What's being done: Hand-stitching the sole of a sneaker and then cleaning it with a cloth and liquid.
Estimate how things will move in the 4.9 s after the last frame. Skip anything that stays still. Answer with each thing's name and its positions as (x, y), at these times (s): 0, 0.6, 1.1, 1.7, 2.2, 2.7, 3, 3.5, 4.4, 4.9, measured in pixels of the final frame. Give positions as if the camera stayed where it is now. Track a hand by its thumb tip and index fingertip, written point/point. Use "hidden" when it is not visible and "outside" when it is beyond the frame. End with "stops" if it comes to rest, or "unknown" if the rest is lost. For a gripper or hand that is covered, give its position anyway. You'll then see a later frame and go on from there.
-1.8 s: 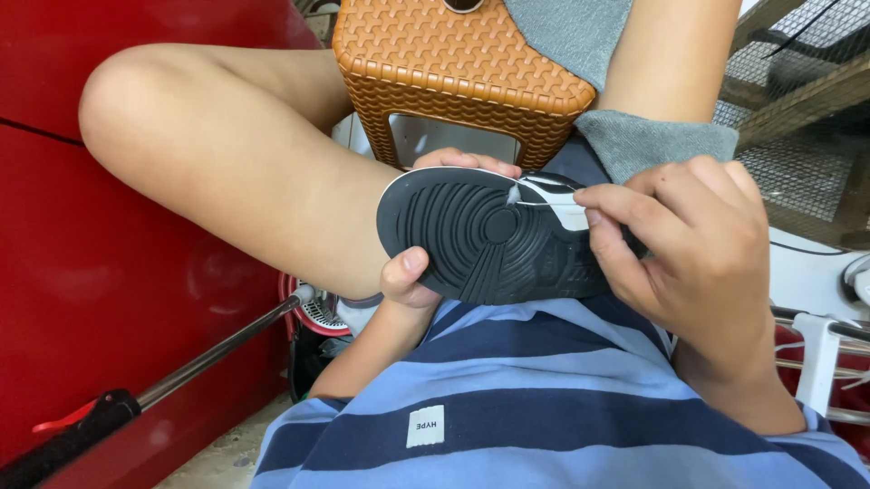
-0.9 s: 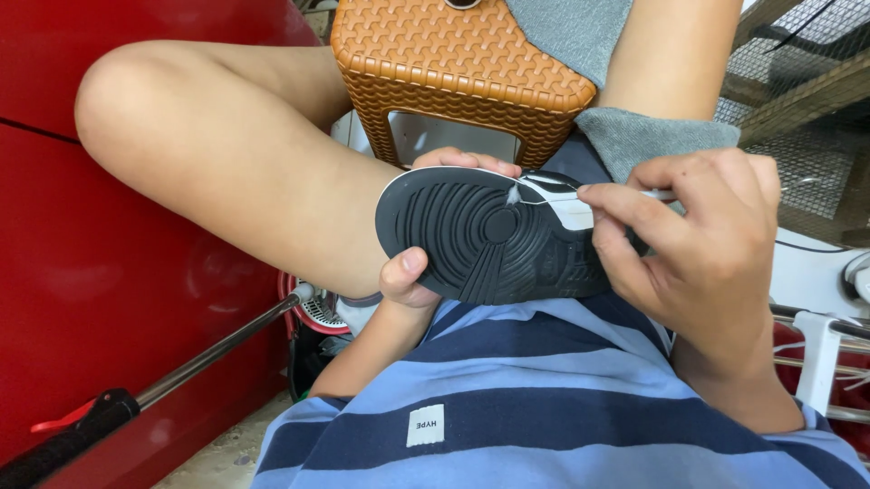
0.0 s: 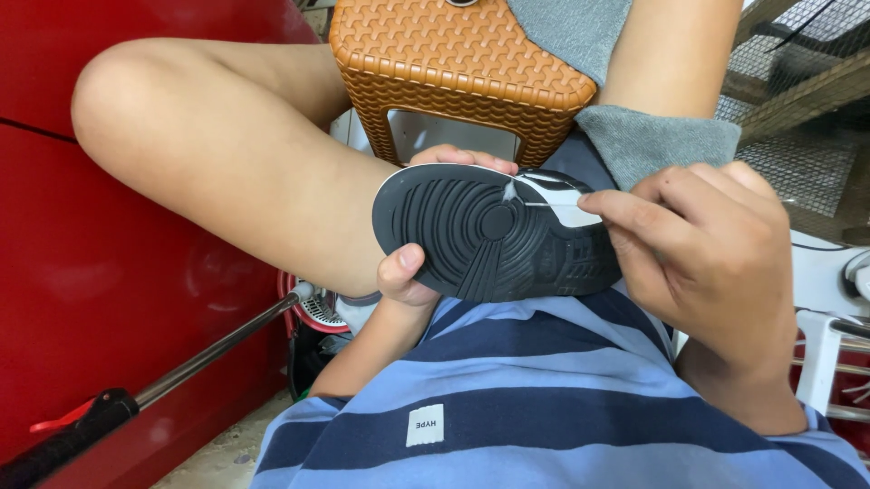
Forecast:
thin metal pick tool: (574, 205) (568, 203) (573, 211) (570, 208) (571, 202) (571, 203) (575, 211) (571, 201) (574, 200) (562, 192)
right hand: (617, 212)/(590, 205) (616, 213)/(587, 200) (617, 218)/(592, 209) (613, 216)/(588, 207) (608, 210)/(587, 199) (606, 211)/(587, 201) (615, 215)/(593, 207) (607, 208)/(588, 194) (613, 212)/(593, 196) (599, 201)/(578, 188)

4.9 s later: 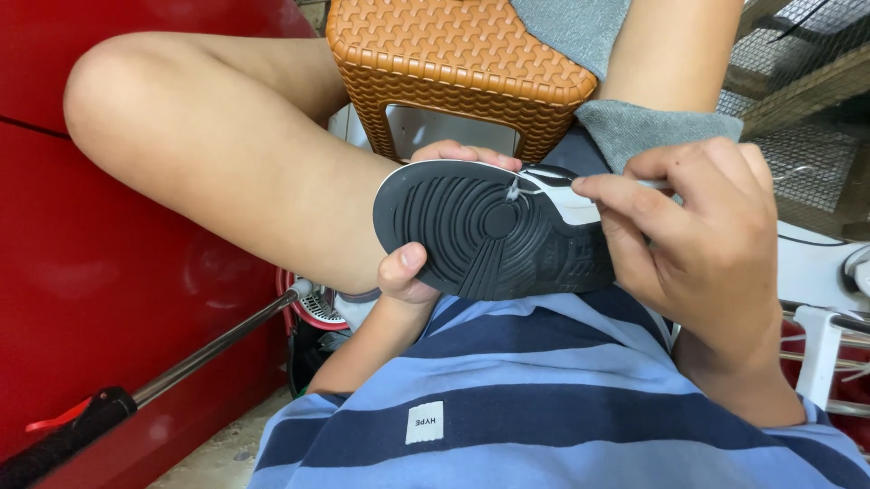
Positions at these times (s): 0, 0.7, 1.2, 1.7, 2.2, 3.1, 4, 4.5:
thin metal pick tool: (568, 187) (568, 206) (568, 208) (568, 203) (568, 207) (562, 201) (563, 186) (563, 190)
right hand: (606, 198)/(585, 184) (608, 211)/(585, 203) (610, 213)/(584, 204) (607, 205)/(586, 196) (607, 213)/(585, 203) (598, 206)/(578, 198) (598, 190)/(579, 182) (601, 194)/(583, 186)

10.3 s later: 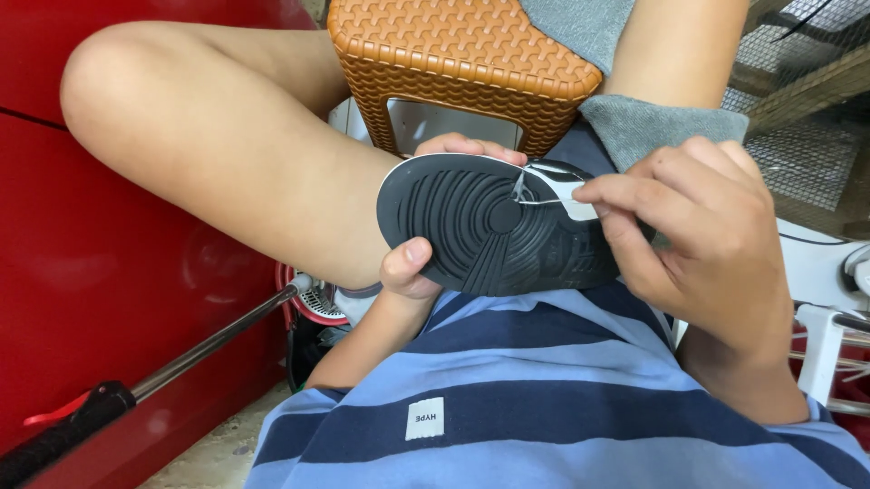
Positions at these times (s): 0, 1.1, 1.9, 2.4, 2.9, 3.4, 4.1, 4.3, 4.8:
black and white sneaker: (508, 224) (506, 224) (504, 221) (502, 215) (500, 215) (501, 213) stops
thin metal pick tool: (567, 200) (573, 174) (567, 173) (562, 174) (561, 177) stops
left hand: (424, 244)/(475, 147) (422, 244)/(473, 146) (420, 237)/(470, 142) (419, 230)/(466, 134) (416, 228)/(463, 132) (418, 225)/(464, 131) (416, 219)/(464, 127) stops
right hand: (607, 203)/(585, 198) (605, 181)/(591, 176) (596, 182)/(583, 174) (590, 183)/(577, 175) (588, 183)/(576, 175) (586, 185)/(576, 179) (584, 183)/(573, 173) stops

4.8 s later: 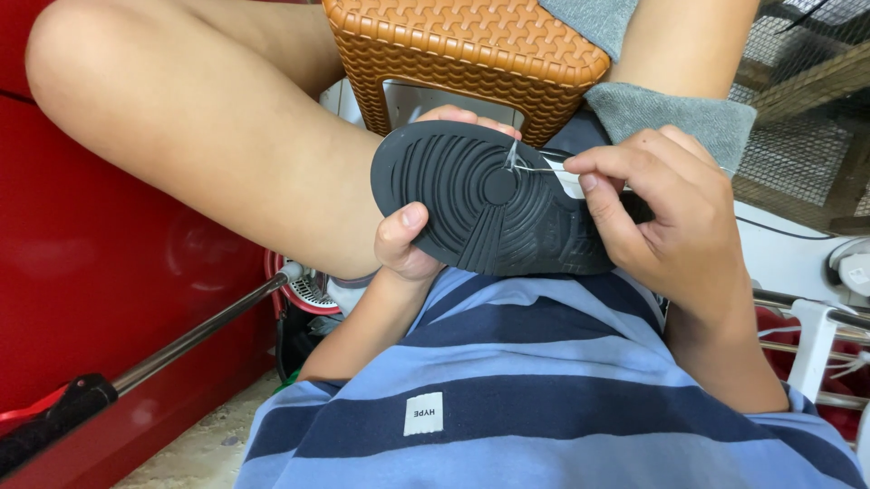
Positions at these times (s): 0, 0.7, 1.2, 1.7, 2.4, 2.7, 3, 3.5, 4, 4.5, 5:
black and white sneaker: (503, 201) (506, 201) (505, 200) (502, 197) (500, 193) (494, 190) (495, 181) (497, 179) (496, 184) (500, 186) (498, 195)
left hand: (419, 210)/(469, 117) (422, 210)/(473, 116) (422, 210)/(470, 115) (417, 204)/(467, 112) (416, 200)/(465, 105) (410, 196)/(458, 102) (411, 186)/(437, 131) (414, 187)/(440, 138) (414, 192)/(442, 136) (420, 198)/(447, 144) (418, 209)/(468, 108)
right hand: (586, 179)/(575, 168) (592, 176)/(581, 168) (593, 176)/(580, 168) (586, 180)/(577, 173) (587, 181)/(577, 171) (584, 179)/(574, 169) (584, 168)/(575, 162) (587, 163)/(577, 159) (593, 168)/(580, 165) (596, 156)/(586, 154) (593, 163)/(579, 164)

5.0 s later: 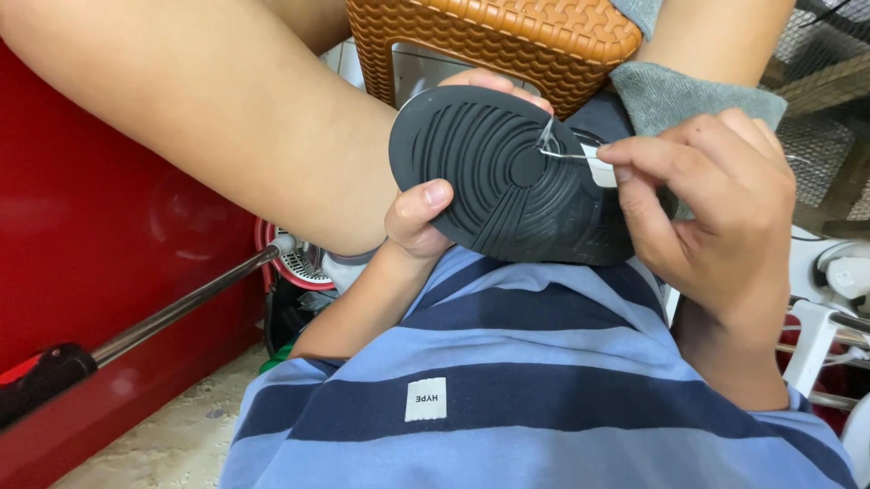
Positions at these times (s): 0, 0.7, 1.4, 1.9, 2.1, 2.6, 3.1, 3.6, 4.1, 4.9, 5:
black and white sneaker: (525, 181) (490, 141) (388, 156) (401, 150) stops
thin metal pick tool: (591, 156) (606, 113) (498, 20) (476, 68) (479, 75) (483, 83) (511, 63) (490, 73) (507, 65) (500, 67) (510, 60)
left hand: (441, 190)/(500, 89) (402, 9)/(483, 7) outside (270, 15)/(355, 1) (275, 17)/(347, 2) stops
right hand: (620, 156)/(607, 156) (635, 138)/(629, 105) (532, 13)/outside (485, 66)/(485, 54) (494, 68)/(490, 63) (495, 74)/(492, 67) (520, 59)/(526, 57) (504, 68)/(510, 67) (524, 60)/(528, 54) (514, 67)/(516, 61) (526, 59)/(528, 55)

